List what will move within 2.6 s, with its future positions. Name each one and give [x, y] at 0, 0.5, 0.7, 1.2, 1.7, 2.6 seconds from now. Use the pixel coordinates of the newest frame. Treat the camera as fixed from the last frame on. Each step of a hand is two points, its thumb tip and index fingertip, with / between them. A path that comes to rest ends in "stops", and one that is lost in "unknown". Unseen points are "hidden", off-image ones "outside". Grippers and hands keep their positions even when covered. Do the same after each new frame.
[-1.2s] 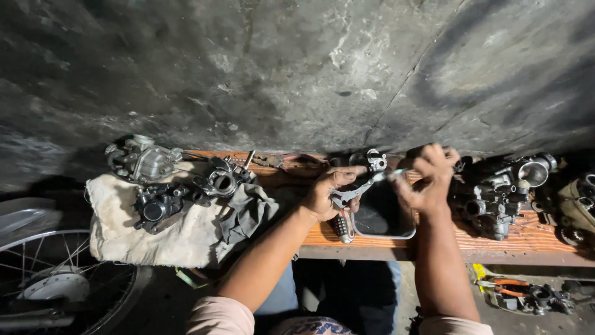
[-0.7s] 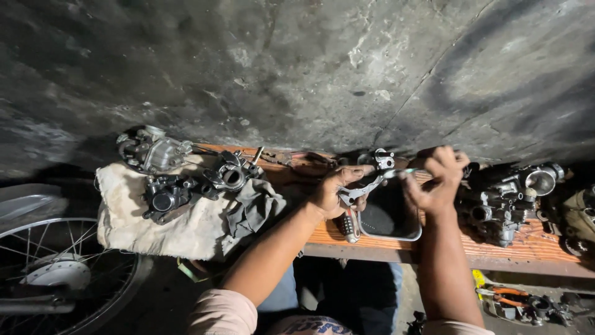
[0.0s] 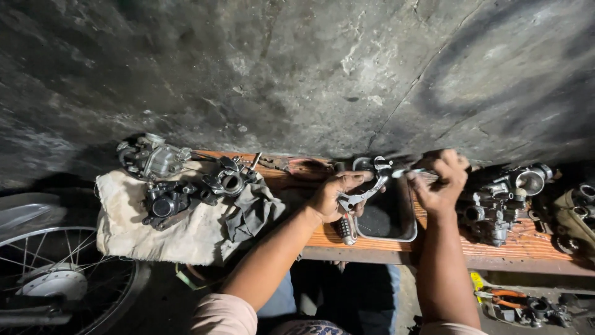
right hand: [412, 173]/[427, 173] [404, 176]/[415, 169] [405, 170]/[416, 165] [414, 166]/[425, 164] [418, 161]/[429, 162] [405, 163]/[423, 164]

